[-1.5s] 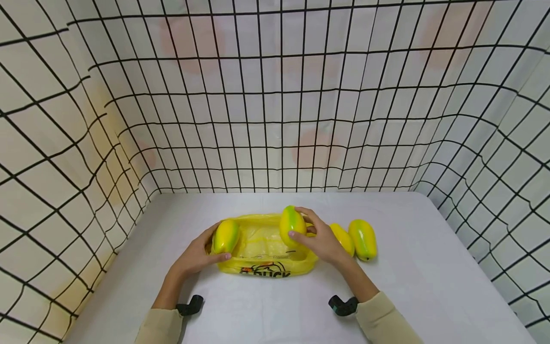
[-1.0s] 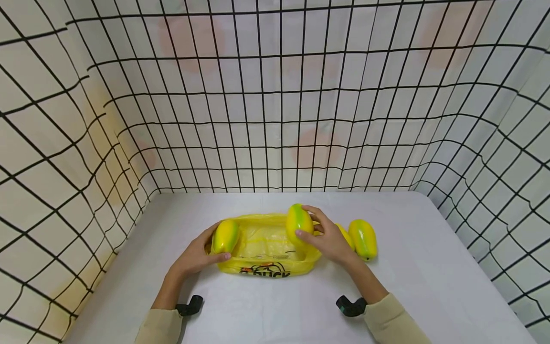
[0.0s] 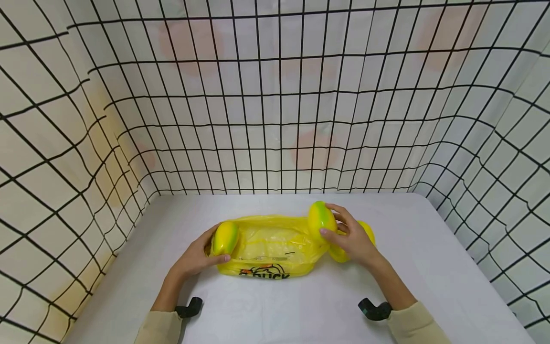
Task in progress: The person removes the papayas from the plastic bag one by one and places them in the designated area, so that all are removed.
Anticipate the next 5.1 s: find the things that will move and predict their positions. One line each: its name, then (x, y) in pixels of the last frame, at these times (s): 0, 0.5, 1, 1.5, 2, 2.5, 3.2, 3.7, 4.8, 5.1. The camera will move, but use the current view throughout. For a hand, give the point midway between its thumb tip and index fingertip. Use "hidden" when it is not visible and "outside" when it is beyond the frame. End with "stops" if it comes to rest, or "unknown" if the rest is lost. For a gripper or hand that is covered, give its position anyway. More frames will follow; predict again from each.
yellow papaya with green stripe: (322, 222) (334, 222) (347, 221) (360, 221) (371, 224) (381, 225) (389, 232) (389, 238) (385, 242) (386, 244)
right hand: (327, 218) (340, 216) (353, 216) (366, 215) (376, 217) (385, 218) (394, 224) (395, 229) (394, 235) (395, 234)

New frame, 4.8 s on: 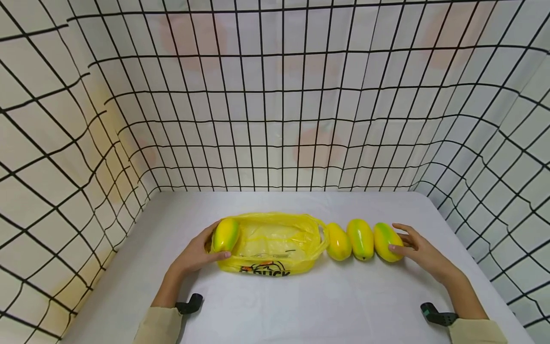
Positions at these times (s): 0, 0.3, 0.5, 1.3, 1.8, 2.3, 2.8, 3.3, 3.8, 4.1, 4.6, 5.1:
right hand: (395, 234) (396, 233) (397, 232) (394, 220) (385, 218) (369, 214) (351, 209) (333, 207) (318, 207) (307, 208) (290, 214) (276, 219)

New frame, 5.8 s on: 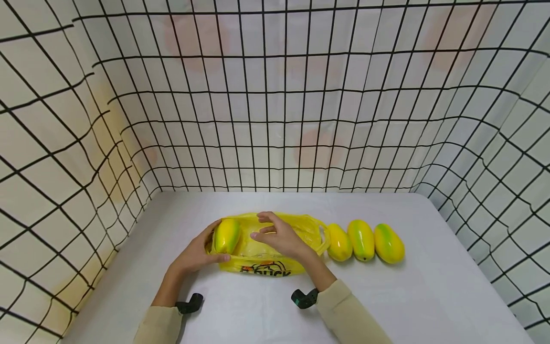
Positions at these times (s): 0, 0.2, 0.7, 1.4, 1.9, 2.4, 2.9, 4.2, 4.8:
yellow papaya with green stripe: (227, 236) (227, 236) (227, 236) (226, 236) (226, 235) (236, 233) (250, 233) (277, 227) (292, 226)
right hand: (258, 224) (253, 226) (243, 230) (235, 230) (232, 231) (241, 227) (254, 228) (283, 223) (299, 223)

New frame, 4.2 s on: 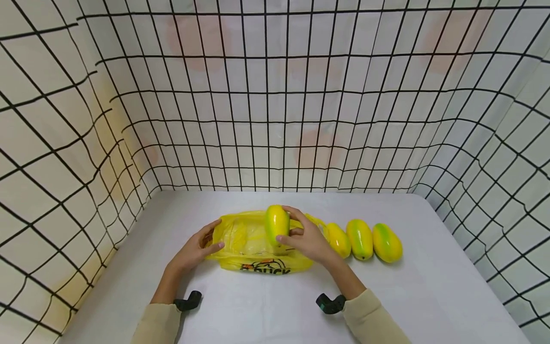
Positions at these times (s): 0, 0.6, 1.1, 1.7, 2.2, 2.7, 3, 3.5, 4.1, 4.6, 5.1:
yellow papaya with green stripe: (277, 226) (292, 225) (305, 225) (323, 221) (344, 220) (363, 218) (376, 218) (392, 222) (408, 225) (412, 231) (411, 235)
right hand: (283, 222) (298, 221) (311, 222) (332, 218) (353, 215) (374, 213) (388, 212) (403, 215) (418, 218) (421, 223) (419, 227)

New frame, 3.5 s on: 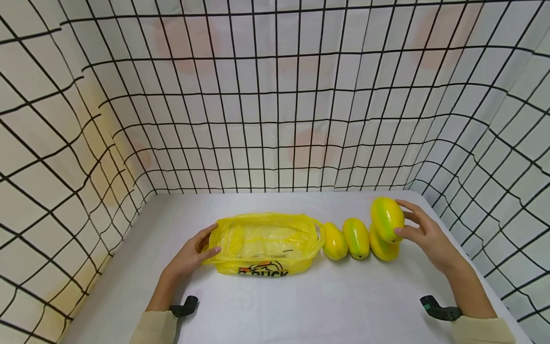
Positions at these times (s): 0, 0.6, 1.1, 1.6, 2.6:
yellow papaya with green stripe: (388, 220) (404, 222) (408, 229) (408, 233) (404, 236)
right hand: (398, 213) (414, 216) (417, 220) (416, 224) (412, 229)

